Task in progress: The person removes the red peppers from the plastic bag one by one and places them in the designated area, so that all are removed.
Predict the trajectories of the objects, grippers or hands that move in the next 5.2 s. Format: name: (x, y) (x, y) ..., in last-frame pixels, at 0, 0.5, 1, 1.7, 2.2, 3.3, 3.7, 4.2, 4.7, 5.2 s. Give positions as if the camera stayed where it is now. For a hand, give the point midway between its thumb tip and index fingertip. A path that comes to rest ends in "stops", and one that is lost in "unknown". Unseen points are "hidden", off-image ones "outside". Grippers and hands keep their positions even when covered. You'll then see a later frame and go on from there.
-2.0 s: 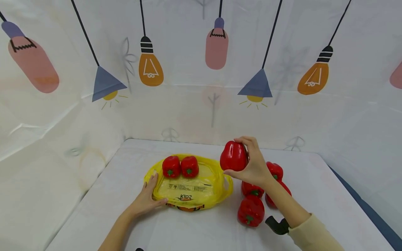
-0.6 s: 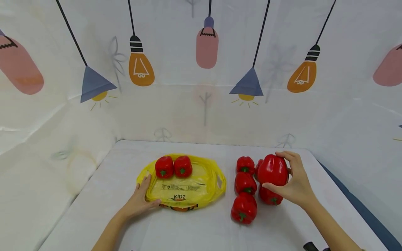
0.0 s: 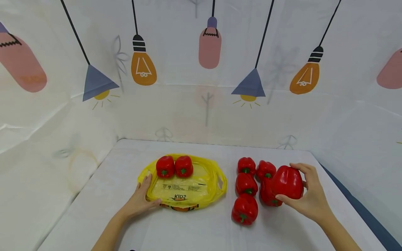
red bell pepper: (288, 183) (285, 203) (277, 219) (275, 221) (285, 223) stops
right hand: (288, 182) (281, 203) (272, 223) (269, 225) (270, 196) (246, 173) (238, 167) (221, 161) (206, 160) (193, 158)

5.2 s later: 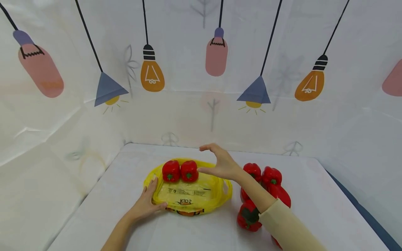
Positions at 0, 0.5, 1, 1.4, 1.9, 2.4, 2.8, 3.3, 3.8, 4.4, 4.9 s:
red bell pepper: (190, 171) (190, 171) (190, 171) (190, 171) (190, 171) (190, 171) (190, 172) (190, 171) (190, 164) (197, 160) (206, 160)
right hand: (199, 161) (188, 160) (183, 161) (182, 159) (183, 165) (184, 170) (184, 169) (185, 169) (185, 164) (194, 161) (203, 162)

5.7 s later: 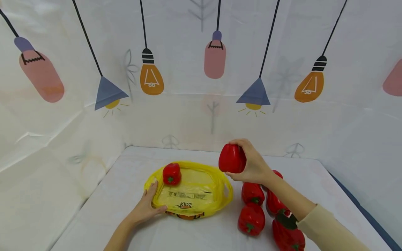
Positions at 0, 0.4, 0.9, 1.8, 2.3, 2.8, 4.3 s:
red bell pepper: (232, 158) (242, 159) (260, 159) (279, 163) (288, 165) (298, 169) (294, 192)
right hand: (230, 160) (241, 160) (259, 160) (279, 163) (289, 167) (299, 173) (296, 192)

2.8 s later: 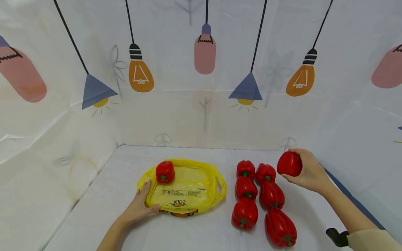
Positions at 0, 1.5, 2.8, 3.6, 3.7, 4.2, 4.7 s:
red bell pepper: (290, 165) (285, 187) stops
right hand: (290, 168) (288, 186) (240, 177) (209, 170) (206, 168) (193, 166) (175, 168)

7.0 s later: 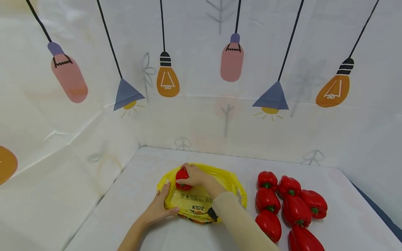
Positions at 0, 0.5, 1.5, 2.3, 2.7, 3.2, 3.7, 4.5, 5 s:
red bell pepper: (183, 178) (184, 177) (196, 155) (209, 155) (217, 156) (230, 158) (246, 160) (270, 164) (285, 169)
right hand: (178, 177) (181, 175) (193, 157) (206, 156) (214, 158) (226, 161) (243, 161) (267, 166) (283, 170)

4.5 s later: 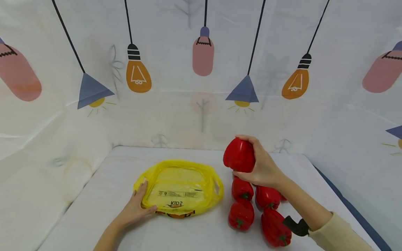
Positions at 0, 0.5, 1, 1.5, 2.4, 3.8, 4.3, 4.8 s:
red bell pepper: (239, 155) (253, 158) (265, 162) (276, 168) (291, 184) (292, 210) (295, 214) hidden
right hand: (238, 157) (253, 160) (263, 164) (274, 170) (291, 189) (292, 214) (278, 190) unknown

